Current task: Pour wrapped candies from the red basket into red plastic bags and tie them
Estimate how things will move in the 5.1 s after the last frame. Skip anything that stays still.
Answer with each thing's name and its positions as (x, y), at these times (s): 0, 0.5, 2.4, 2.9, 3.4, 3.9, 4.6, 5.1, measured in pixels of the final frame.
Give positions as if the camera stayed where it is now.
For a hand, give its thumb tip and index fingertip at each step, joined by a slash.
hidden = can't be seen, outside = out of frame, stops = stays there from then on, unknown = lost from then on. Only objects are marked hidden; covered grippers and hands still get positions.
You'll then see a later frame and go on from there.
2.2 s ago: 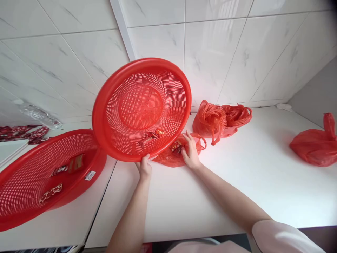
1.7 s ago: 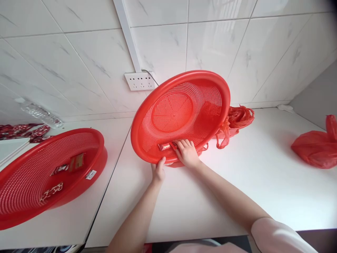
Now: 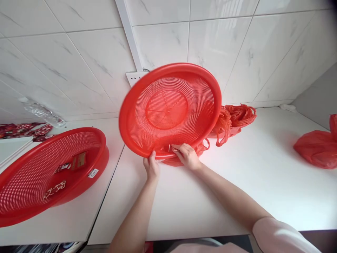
red perforated plastic basket: (170, 111) (131, 107) (20, 236) (41, 218) (45, 184) stops
red perforated plastic basket: (54, 173) (54, 173) hidden (140, 126) stops
red plastic bag: (175, 161) (175, 161) (175, 161) (175, 161) (175, 161) (175, 161) (180, 156) (199, 243)
left hand: (153, 150)/(152, 146) (139, 150)/(132, 144) unknown
right hand: (175, 151)/(171, 146) (183, 145)/(178, 137) (136, 193)/(134, 184) (111, 199)/(108, 191) (95, 191)/(91, 164) (191, 157)/(188, 151) (215, 147)/(211, 138) (241, 151)/(238, 127)

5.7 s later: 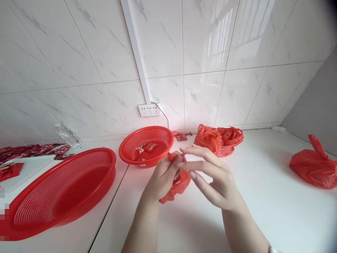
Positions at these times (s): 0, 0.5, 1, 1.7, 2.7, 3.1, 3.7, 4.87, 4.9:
red plastic bag: (176, 181) (183, 192) (179, 168) (183, 175) (191, 169) (188, 172) (204, 182) (291, 167) (291, 167)
left hand: (182, 156)/(183, 171) (174, 149)/(184, 158) (176, 162)/(178, 164) (173, 156)/(172, 157) (152, 156)/(149, 160) (158, 157)/(156, 162) (156, 153)/(154, 156) (160, 153)/(159, 158) (160, 153)/(159, 158)
right hand: (192, 173)/(179, 169) (196, 160)/(190, 149) (185, 161)/(183, 163) (188, 149)/(187, 141) (230, 130)/(222, 133) (208, 145)/(207, 148) (213, 170)/(213, 174) (215, 131)/(212, 125) (216, 129)/(214, 123)

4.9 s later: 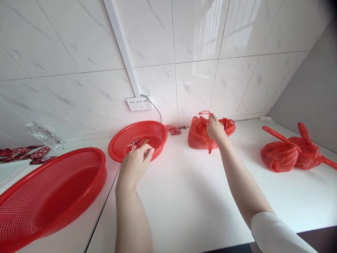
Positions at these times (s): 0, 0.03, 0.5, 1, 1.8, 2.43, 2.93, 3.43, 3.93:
red plastic bag: hidden hidden hidden hidden hidden (171, 134) (173, 155) (175, 150) (178, 146)
bunch of crumpled red plastic bags: (210, 129) (209, 129) (211, 132) (212, 130) (221, 122) (189, 133) (215, 124) stops
left hand: (153, 150)/(152, 155) (153, 150)/(152, 155) (156, 150)/(155, 155) (158, 151)/(157, 156) (160, 152)/(159, 156) (181, 144)/(179, 133) (168, 140)/(169, 138) unknown
right hand: (208, 123)/(205, 118) (209, 122)/(207, 115) (208, 131)/(209, 125) (202, 133)/(203, 132) (226, 123)/(231, 120) (189, 144)/(192, 128) (228, 124)/(229, 121) (216, 135)/(216, 128) unknown

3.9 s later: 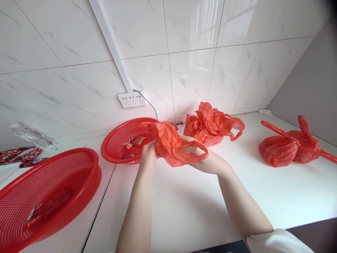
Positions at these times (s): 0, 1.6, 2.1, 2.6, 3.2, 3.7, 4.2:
red plastic bag: (173, 145) (170, 173) (176, 161) (180, 167) (178, 179) (170, 172) (171, 177)
left hand: (160, 138)/(161, 145) (183, 199)/(196, 197) (169, 162)/(168, 162) (176, 169)/(170, 166) (173, 186)/(173, 176) (169, 174)/(167, 167) unknown

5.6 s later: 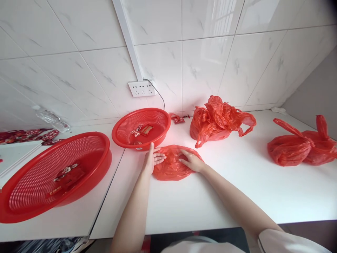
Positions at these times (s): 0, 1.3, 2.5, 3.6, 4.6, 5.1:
red perforated plastic basket: (142, 129) (150, 121) (148, 112) (142, 112) (163, 114) (158, 115)
red and white patterned candy: hidden (146, 136) (146, 136) (180, 132) (180, 168) (180, 168)
red candy with white lettering: hidden (156, 142) (156, 142) (156, 142) (161, 142) (171, 144)
left hand: (154, 143)/(162, 150) (162, 152)/(166, 147) (163, 152)/(168, 148) (160, 152)/(165, 151) (167, 155)/(170, 150) (163, 154)/(168, 152)
right hand: (180, 159)/(176, 149) (173, 152)/(169, 144) (178, 144)/(174, 144) (176, 133)/(175, 129) (165, 149)/(161, 143) (175, 146)/(173, 145)

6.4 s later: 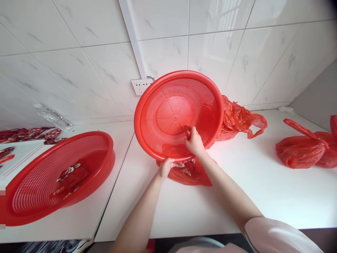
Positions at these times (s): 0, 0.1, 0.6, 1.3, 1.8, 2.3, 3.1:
red perforated plastic basket: (179, 116) (172, 115) (159, 112) (160, 113) (163, 113) (162, 113) (160, 110)
gold and red snack packet: (187, 131) (189, 129) (191, 128) (191, 128) (190, 128) (187, 134) (191, 166)
left hand: (174, 159)/(180, 161) (172, 158)/(177, 159) (165, 155)/(172, 155) (166, 155)/(170, 155) (166, 155)/(172, 155) (166, 155)/(171, 155) (163, 152)/(166, 148)
right hand: (185, 137)/(186, 128) (186, 132)/(187, 127) (195, 121)/(190, 124) (190, 126)/(188, 126) (192, 123)/(187, 125) (188, 128)/(187, 135) (187, 134)/(187, 130)

